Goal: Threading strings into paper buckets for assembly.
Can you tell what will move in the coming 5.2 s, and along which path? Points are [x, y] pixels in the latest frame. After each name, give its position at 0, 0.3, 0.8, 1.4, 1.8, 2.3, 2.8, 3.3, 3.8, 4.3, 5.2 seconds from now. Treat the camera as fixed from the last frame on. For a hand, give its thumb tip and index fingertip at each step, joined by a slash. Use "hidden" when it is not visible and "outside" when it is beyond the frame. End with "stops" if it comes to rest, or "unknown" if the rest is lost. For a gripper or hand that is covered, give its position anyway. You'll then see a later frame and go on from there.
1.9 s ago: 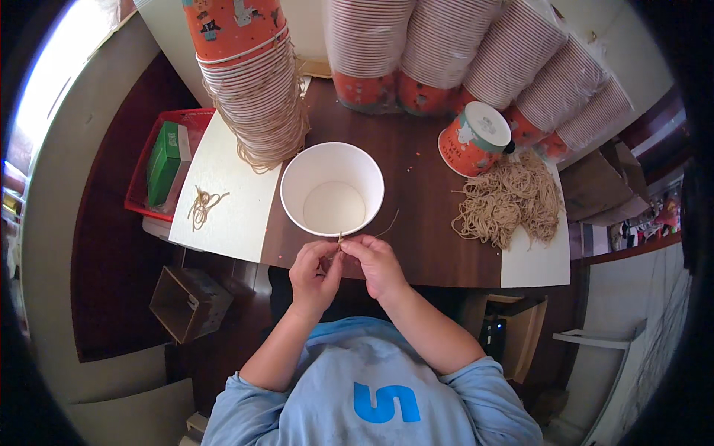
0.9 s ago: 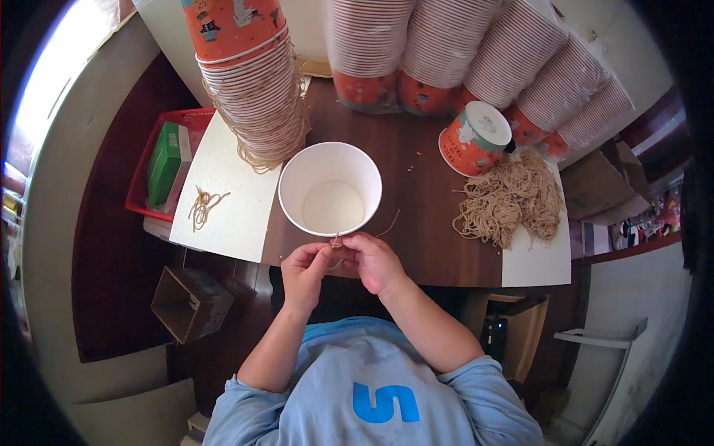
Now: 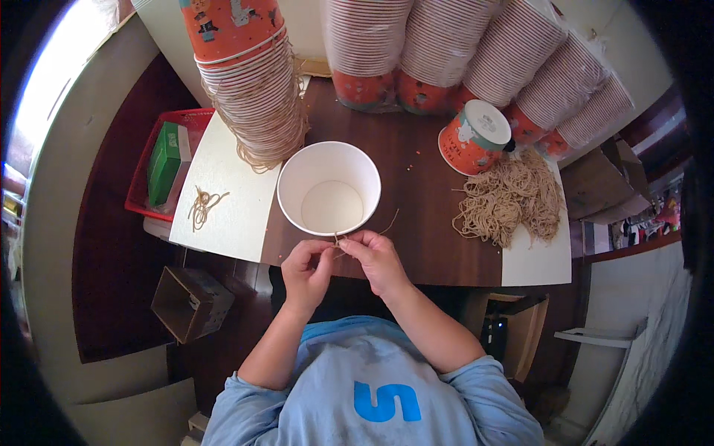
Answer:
paper bucket with white interior: [329, 188] [329, 188] [329, 188] [329, 188] [329, 188] [329, 188] [329, 188] [329, 188] [329, 188] [329, 188] [343, 194]
piece of tan twine: [336, 243] [336, 243] [337, 241] [335, 242] [331, 242] [338, 240] [338, 240] [339, 240] [340, 241] [341, 246] [357, 260]
left hand: [330, 252]/[328, 246] [332, 249]/[331, 243] [326, 247]/[326, 242] [330, 247]/[329, 239] [329, 250]/[329, 242] [339, 250]/[338, 238] [330, 242]/[334, 243] [329, 244]/[334, 244] [330, 246]/[334, 247] [333, 259]/[335, 262] [330, 288]/[339, 291]
right hand: [343, 240]/[340, 243] [344, 239]/[339, 241] [345, 235]/[342, 234] [347, 236]/[346, 237] [339, 241]/[336, 241] [342, 241]/[343, 242] [347, 237]/[349, 237] [350, 235]/[351, 236] [354, 230]/[355, 232] [363, 238]/[366, 227] [377, 233]/[380, 228]

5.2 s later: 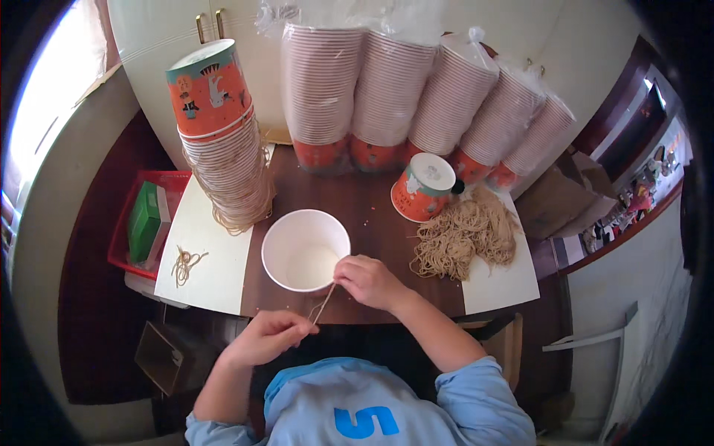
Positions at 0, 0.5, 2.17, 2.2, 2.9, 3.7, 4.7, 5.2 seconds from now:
paper bucket with white interior: [306, 250] [334, 257] [334, 255] [334, 255] [334, 255] [356, 299] [366, 296] [349, 302]
piece of tan twine: [322, 304] [311, 300] [330, 286] [330, 286] [364, 273] [397, 305] [397, 307] [381, 318]
left hand: [302, 329]/[310, 332] [263, 302]/[266, 309] [322, 280]/[329, 294] [322, 282]/[329, 294] [313, 266]/[309, 256] [338, 267]/[355, 253] [333, 271]/[338, 265] [325, 266]/[329, 262]
right hand: [338, 281]/[340, 276] [362, 292]/[355, 246] [338, 284]/[338, 280] [338, 284]/[338, 280] [350, 268]/[353, 264] [396, 266]/[399, 263] [410, 273]/[413, 270] [391, 282]/[395, 282]

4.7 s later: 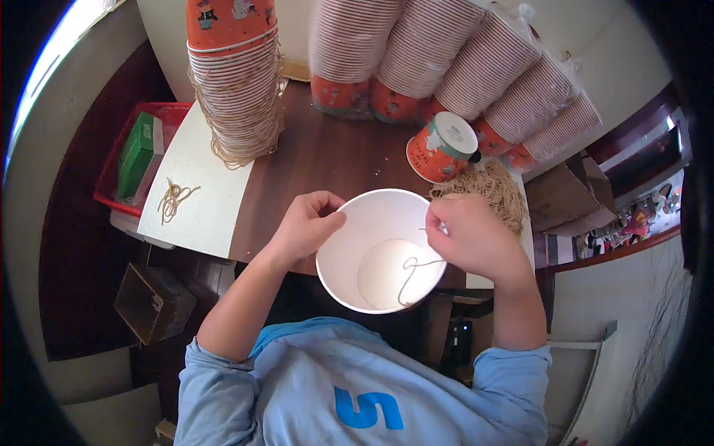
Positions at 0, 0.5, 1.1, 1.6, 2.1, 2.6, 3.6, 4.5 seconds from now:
paper bucket with white interior: [382, 251] [359, 254] [354, 255] [369, 237] [367, 239] [367, 240] [365, 205] [364, 198]
piece of tan twine: [413, 268] [390, 279] [384, 275] [343, 224] [328, 222] [326, 222] [352, 253] [343, 251]
left hand: [343, 218]/[349, 212] [335, 211]/[339, 208] [331, 217]/[328, 211] [319, 223]/[321, 222] [306, 225]/[308, 215] [312, 224]/[314, 216] [335, 260]/[336, 265] [347, 255]/[353, 256]
right hand: [433, 232]/[435, 229] [407, 239]/[411, 240] [396, 237]/[398, 234] [351, 225]/[352, 221] [333, 223]/[337, 222] [332, 223]/[335, 223] [372, 259]/[371, 231] [356, 254]/[349, 247]

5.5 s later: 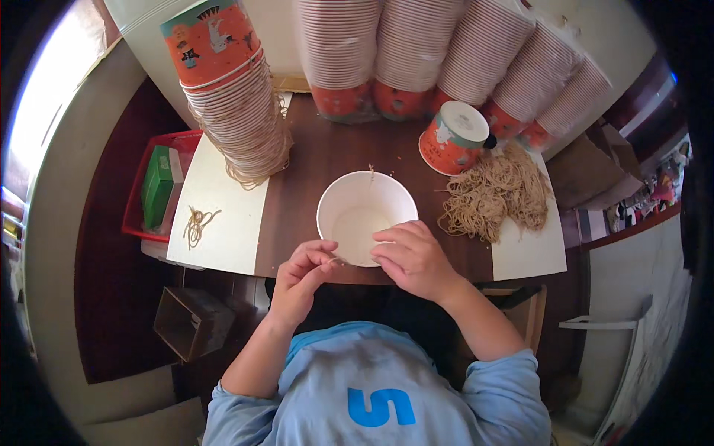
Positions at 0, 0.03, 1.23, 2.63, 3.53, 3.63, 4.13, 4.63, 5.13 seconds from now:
paper bucket with white interior: [367, 217] [366, 217] [380, 228] [373, 218] stops
piece of tan twine: [340, 261] [340, 262] [353, 266] [351, 269] [353, 275] [355, 275] [355, 272] [355, 267] [358, 265]
left hand: [327, 264]/[333, 264] [328, 263]/[334, 264] [350, 273]/[350, 269] [347, 284]/[343, 280] [349, 281]/[346, 276] [350, 282]/[348, 276] [351, 279]/[349, 273] [348, 272]/[346, 267] [349, 269]/[345, 264]
right hand: [381, 260]/[377, 253] [384, 259]/[381, 252] [367, 270]/[367, 265] [356, 283]/[347, 280] [369, 278]/[357, 268] [367, 278]/[357, 268] [369, 275]/[362, 268] [374, 268]/[372, 264] [372, 263]/[368, 261]

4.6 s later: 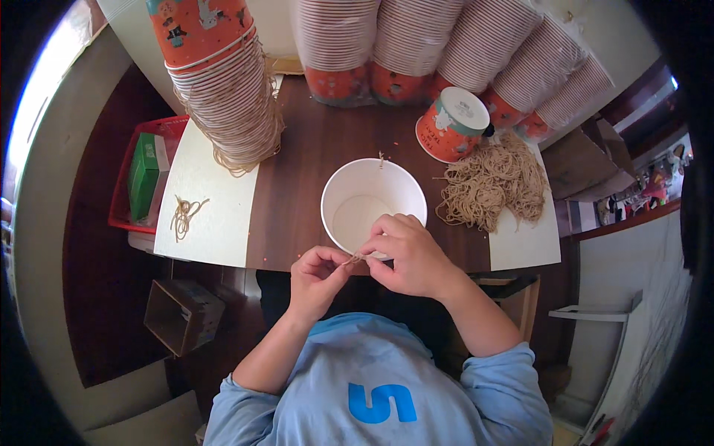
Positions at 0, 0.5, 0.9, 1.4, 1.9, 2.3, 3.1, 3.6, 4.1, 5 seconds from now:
right hand: [375, 260]/[373, 255] [372, 254]/[368, 252] [358, 248]/[359, 249] [370, 290]/[371, 285] [362, 269]/[357, 261] [356, 260]/[348, 257] [358, 257]/[352, 260] [361, 254]/[354, 258] [360, 253]/[353, 253] [358, 264]/[359, 257]

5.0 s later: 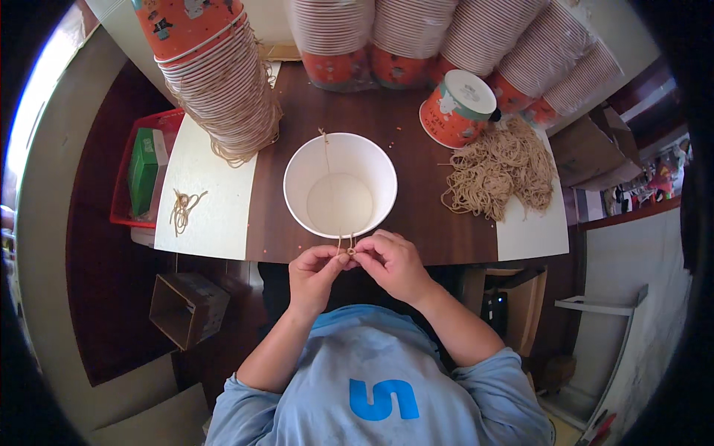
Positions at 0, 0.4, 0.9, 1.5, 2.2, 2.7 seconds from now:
piece of tan twine: [344, 244] [343, 243] [344, 245] [345, 238] [346, 238] [330, 234]
right hand: [359, 256]/[360, 248] [364, 253]/[366, 249] [367, 253]/[366, 249] [373, 252]/[372, 248] [374, 249]/[374, 245] [353, 257]/[353, 246]

